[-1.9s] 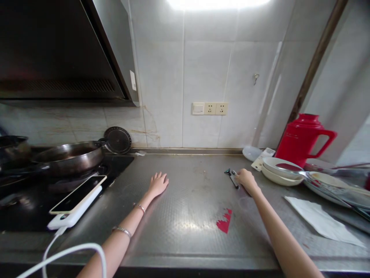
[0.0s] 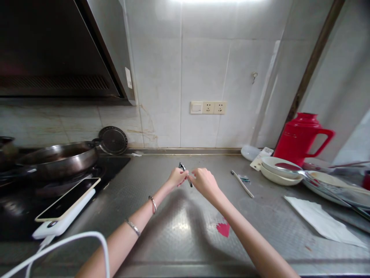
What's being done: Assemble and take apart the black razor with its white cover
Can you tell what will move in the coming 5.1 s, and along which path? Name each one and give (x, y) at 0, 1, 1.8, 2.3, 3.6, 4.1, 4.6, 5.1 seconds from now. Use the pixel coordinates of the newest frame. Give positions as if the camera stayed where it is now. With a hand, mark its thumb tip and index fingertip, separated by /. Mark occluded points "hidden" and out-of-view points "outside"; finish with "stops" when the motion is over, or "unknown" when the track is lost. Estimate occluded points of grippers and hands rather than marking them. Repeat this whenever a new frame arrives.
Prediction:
black and silver razor handle: (186, 175) (175, 183) stops
white toothbrush: (243, 185) (242, 183) (242, 183) (232, 180) (187, 185) stops
black razor blade head: (181, 165) (176, 171) stops
left hand: (187, 171)/(185, 180) (178, 178)/(175, 181) (176, 182)/(174, 186) (177, 179)/(173, 186) (172, 181)/(172, 186) stops
right hand: (191, 175)/(194, 178) (240, 178)/(244, 183) (242, 185)/(246, 192) (232, 182)/(235, 191) (197, 180)/(200, 183) (252, 184)/(246, 174) (250, 184)/(244, 174) (246, 182)/(241, 175)

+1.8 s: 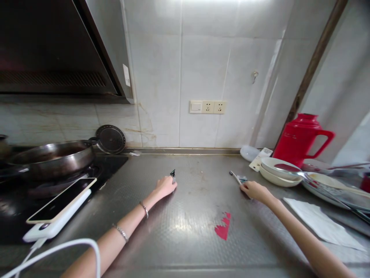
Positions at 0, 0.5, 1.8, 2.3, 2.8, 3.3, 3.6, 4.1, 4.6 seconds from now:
white toothbrush: (240, 184) (231, 181) (186, 185) stops
clear razor cartridge case: (243, 179) (243, 179) (243, 179) (243, 179) (245, 179) (243, 179) (219, 176) (196, 180) (194, 180)
right hand: (241, 186)/(245, 194) (231, 183)/(234, 192) (196, 181)/(199, 184) (251, 185)/(245, 175) (249, 185)/(243, 175) (245, 183)/(240, 175) (223, 181)/(219, 171) (199, 184)/(194, 172) (197, 184)/(193, 174)

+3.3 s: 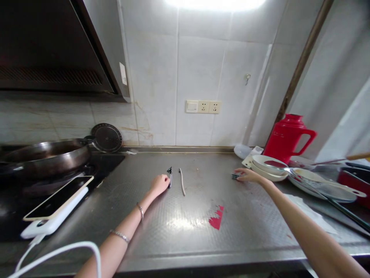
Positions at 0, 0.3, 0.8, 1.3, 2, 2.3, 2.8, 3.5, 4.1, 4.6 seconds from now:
clear razor cartridge case: (235, 175) (214, 173) (192, 177) stops
left hand: (167, 179)/(168, 184) (167, 179)/(168, 183) (167, 179)/(168, 184) (167, 179)/(168, 184) (171, 182)/(169, 185) (172, 184)/(171, 185) (173, 179)/(170, 183) (149, 175)/(149, 172) stops
right hand: (237, 179)/(233, 172) (217, 177)/(213, 168) (194, 181)/(190, 169) (193, 181)/(189, 171) (182, 186)/(185, 190) (183, 186)/(185, 189) (182, 181)/(185, 188) (213, 174)/(212, 171) (214, 176)/(211, 176) (214, 174)/(211, 176)

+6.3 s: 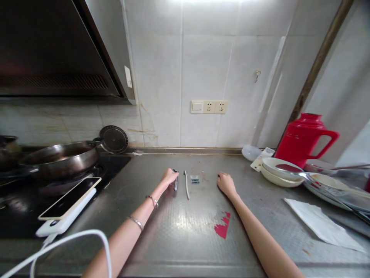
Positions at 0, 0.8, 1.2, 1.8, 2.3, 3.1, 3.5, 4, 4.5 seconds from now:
black and silver razor handle: hidden (164, 175) (164, 175) (164, 174) (172, 175) (177, 177) (177, 169) (175, 169) (179, 173)
white toothbrush: (187, 185) (187, 185) (187, 185) (187, 185) (187, 185) (187, 184) (198, 162) (195, 165) (196, 167)
black razor blade head: hidden (167, 169) (169, 170) (191, 165) stops
right hand: (220, 178)/(218, 178) (220, 178)/(218, 178) (220, 178)/(217, 178) (220, 178)/(218, 178) (220, 178)/(217, 177) (186, 183)/(189, 186) (201, 167)/(198, 166) (196, 166)/(192, 165) (196, 168)/(192, 166)

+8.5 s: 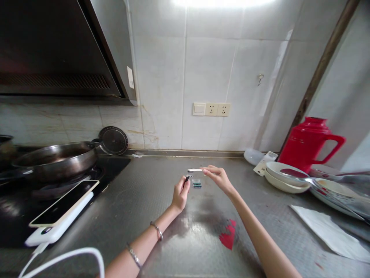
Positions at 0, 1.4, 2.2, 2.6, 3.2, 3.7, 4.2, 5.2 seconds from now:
black and silver razor handle: (186, 181) (187, 180) (185, 178) (185, 179) (186, 180) (186, 177) (184, 173) (183, 172)
white toothbrush: (202, 170) (204, 170) (202, 174) (203, 172) (200, 172) (203, 166) (198, 182) (198, 179)
left hand: (189, 181)/(188, 189) (189, 180)/(191, 184) (187, 178)/(189, 184) (188, 178)/(189, 184) (190, 180)/(191, 184) (191, 179)/(190, 179) (184, 175)/(187, 175) (185, 175)/(186, 176)
right hand: (203, 172)/(198, 171) (205, 172)/(201, 170) (204, 174)/(199, 172) (203, 174)/(199, 172) (203, 173)/(198, 171) (203, 170)/(201, 161) (199, 190)/(197, 180) (197, 188)/(198, 177)

